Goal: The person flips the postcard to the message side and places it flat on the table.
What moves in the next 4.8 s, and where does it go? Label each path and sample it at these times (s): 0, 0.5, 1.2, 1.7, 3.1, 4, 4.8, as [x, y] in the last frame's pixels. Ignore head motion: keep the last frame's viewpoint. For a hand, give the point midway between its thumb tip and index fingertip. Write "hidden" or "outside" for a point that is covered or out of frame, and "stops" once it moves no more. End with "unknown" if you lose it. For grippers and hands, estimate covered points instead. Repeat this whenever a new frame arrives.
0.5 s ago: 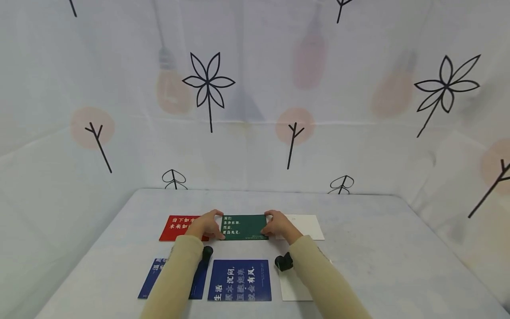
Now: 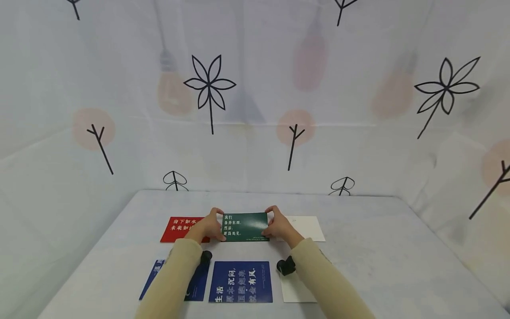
left hand: [231, 226] [230, 222] [227, 219] [224, 217] [223, 218] [225, 224] [224, 226]
right hand: [271, 224] [273, 221] [275, 217] [274, 213] [272, 218] [272, 222] [270, 228]

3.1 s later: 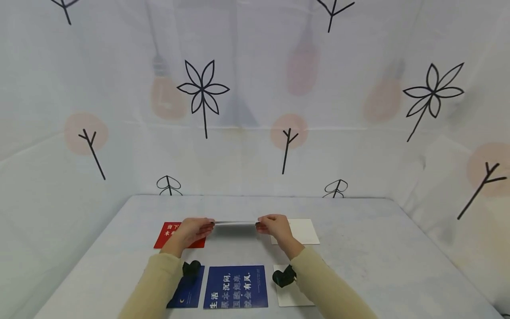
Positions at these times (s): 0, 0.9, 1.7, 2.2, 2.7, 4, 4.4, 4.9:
green postcard with white back: [236, 222] [236, 227] [235, 231] stops
left hand: [218, 222] [219, 227] [219, 230] [220, 233] [220, 234] [218, 230] [220, 234] [220, 242]
right hand: [266, 221] [267, 225] [264, 231] [264, 234] [264, 235] [258, 234] [254, 240] [251, 249]

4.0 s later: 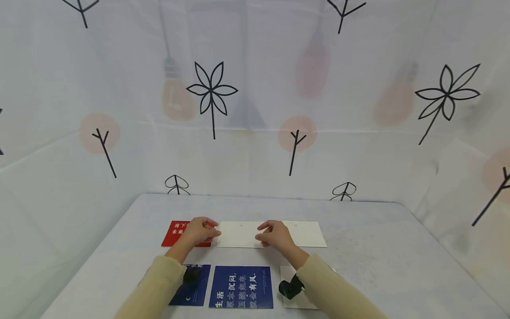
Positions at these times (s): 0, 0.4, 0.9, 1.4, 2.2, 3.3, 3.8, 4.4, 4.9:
blue postcard with large lettering: [241, 287] [241, 287] [241, 287] [241, 287] [241, 287] [242, 286] [243, 283] [242, 273] [242, 268]
left hand: [225, 230] [227, 235] [227, 243] [223, 256] [224, 278] [224, 280] [224, 275] [221, 269] [220, 268]
right hand: [264, 235] [260, 241] [257, 250] [260, 262] [269, 276] [272, 279] [272, 274] [276, 273] [277, 267]

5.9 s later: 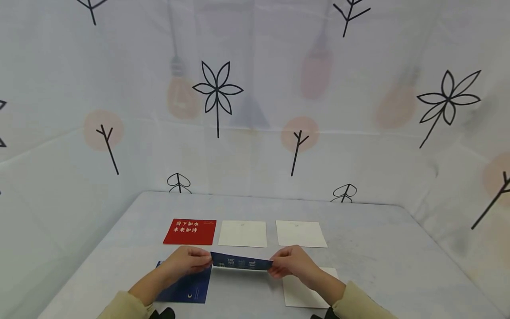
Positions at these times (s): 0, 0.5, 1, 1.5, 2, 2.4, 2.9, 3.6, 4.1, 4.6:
blue postcard with large lettering: [241, 262] [241, 263] [241, 268] [242, 271] [242, 278] stops
left hand: [219, 260] [218, 260] [222, 266] [222, 265] [222, 273] [222, 275] [222, 276] [222, 270] [218, 258] [207, 250]
right hand: [276, 264] [274, 266] [275, 267] [276, 268] [276, 273] [276, 275] [275, 276] [275, 272] [268, 263] [257, 253]

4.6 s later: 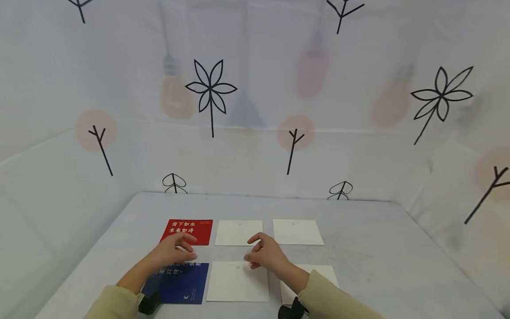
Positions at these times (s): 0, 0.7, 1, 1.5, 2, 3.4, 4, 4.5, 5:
red postcard with white back: [186, 231] [186, 231] [186, 231] [186, 231] [186, 231] [186, 226] [184, 221] stops
left hand: [203, 251] [187, 241] [181, 238] [175, 231] [173, 230] [172, 231] [167, 222] stops
right hand: [253, 252] [239, 244] [233, 241] [226, 233] [223, 227] [215, 232] [214, 220] stops

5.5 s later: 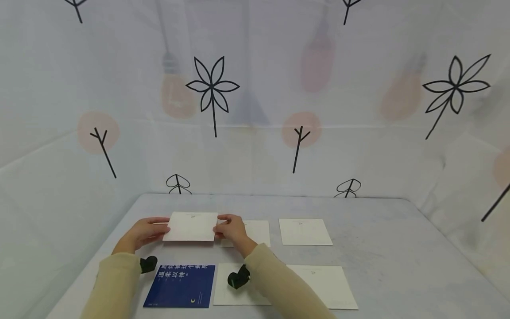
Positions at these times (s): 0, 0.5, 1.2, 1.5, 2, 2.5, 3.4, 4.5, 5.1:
left hand: [174, 226] [174, 229] [175, 234] [174, 234] [173, 232] [171, 230] [171, 248] [163, 281] [162, 282]
right hand: [222, 224] [221, 228] [220, 232] [219, 233] [218, 232] [215, 234] [208, 255] [213, 278] [214, 280]

